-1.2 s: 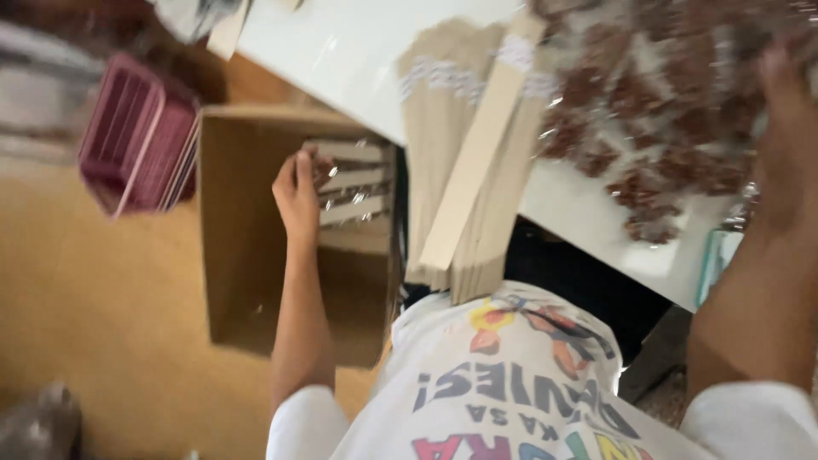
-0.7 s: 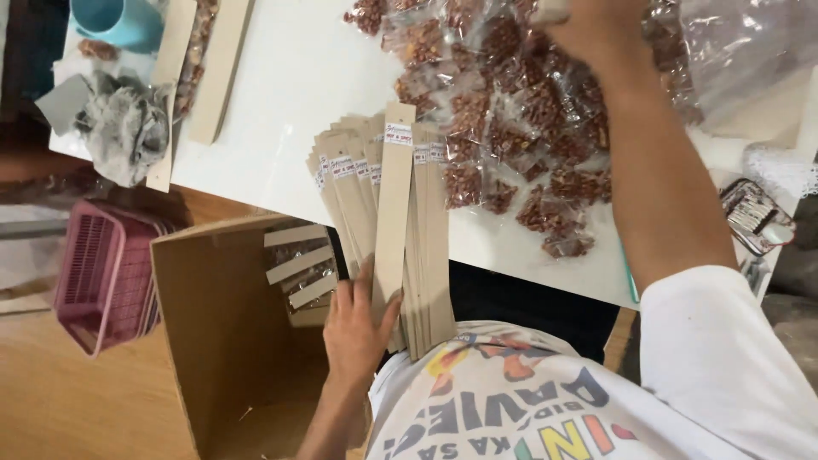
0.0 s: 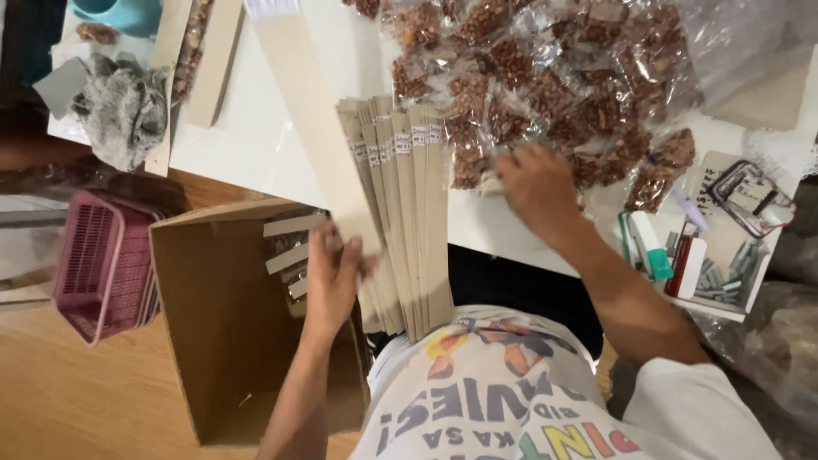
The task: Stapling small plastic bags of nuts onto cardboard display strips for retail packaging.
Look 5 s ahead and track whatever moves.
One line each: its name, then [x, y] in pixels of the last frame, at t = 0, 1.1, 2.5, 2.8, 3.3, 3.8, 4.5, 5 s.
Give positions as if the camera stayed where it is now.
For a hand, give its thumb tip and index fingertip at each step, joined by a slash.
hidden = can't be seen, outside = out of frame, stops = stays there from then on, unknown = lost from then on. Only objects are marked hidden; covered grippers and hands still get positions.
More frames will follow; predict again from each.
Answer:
long cardboard display strip: [313, 128] [436, 77] [390, 73] [406, 73] [455, 78] [425, 72] [454, 79] [365, 69]
beige stapler: [493, 183] [511, 112] [460, 115] [462, 88] [472, 83] [526, 84] [469, 84] [523, 48]
small bag of nuts: [470, 166] [455, 169] [421, 159] [435, 151] [453, 151] [455, 162] [455, 159] [423, 184]
small bag of nuts: hidden hidden hidden hidden hidden [522, 121] [456, 143] [417, 153]
left hand: [352, 243]/[344, 227] [446, 150]/[457, 136] [391, 132]/[402, 126] [413, 132]/[424, 156] [445, 144]/[457, 140] [434, 127]/[435, 120] [451, 146]/[457, 136] [391, 132]/[382, 123]
right hand: [513, 182]/[503, 168] [468, 127]/[483, 97] [435, 133]/[437, 116] [435, 98]/[449, 105] [488, 41]/[454, 77] [496, 98]/[502, 107] [481, 39]/[449, 83] [495, 61]/[500, 54]

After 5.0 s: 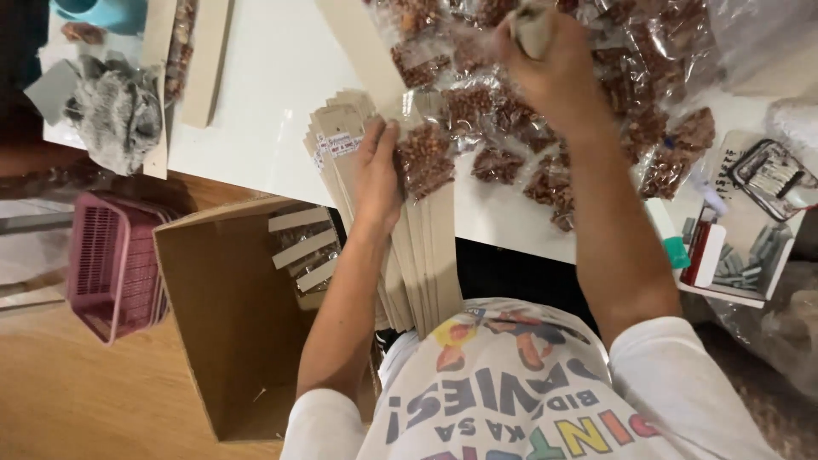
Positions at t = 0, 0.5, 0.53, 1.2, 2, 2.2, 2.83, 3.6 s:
long cardboard display strip: [364, 57] [418, 63] [419, 62] [311, 69] [463, 68] [467, 70] [456, 70] [419, 53]
beige stapler: [533, 31] [466, 57] [468, 43] [494, 163] [516, 111] [517, 107] [508, 75] [525, 36]
small bag of nuts: [429, 179] [442, 179] [442, 177] [425, 200] [476, 202] [477, 206] [476, 207] [477, 199]
small bag of nuts: [422, 147] [443, 159] [443, 157] [414, 180] [477, 182] [477, 187] [476, 187] [472, 179]
small bag of nuts: [483, 54] [443, 134] [443, 131] [400, 157] [474, 166] [477, 170] [476, 170] [468, 162]
small bag of nuts: hidden hidden hidden [471, 108] [493, 148] [487, 147] [477, 145] [462, 141]
left hand: [394, 126]/[385, 116] [420, 120]/[434, 136] [420, 121]/[434, 139] [372, 155]/[370, 141] [452, 133]/[455, 121] [435, 122]/[452, 119] [455, 122]/[467, 149] [438, 125]/[438, 120]
right hand: [503, 46]/[508, 38] [436, 71]/[453, 75] [436, 58]/[452, 69] [504, 165]/[494, 137] [490, 128]/[490, 116] [487, 114]/[498, 88] [481, 86]/[489, 85] [527, 44]/[528, 9]

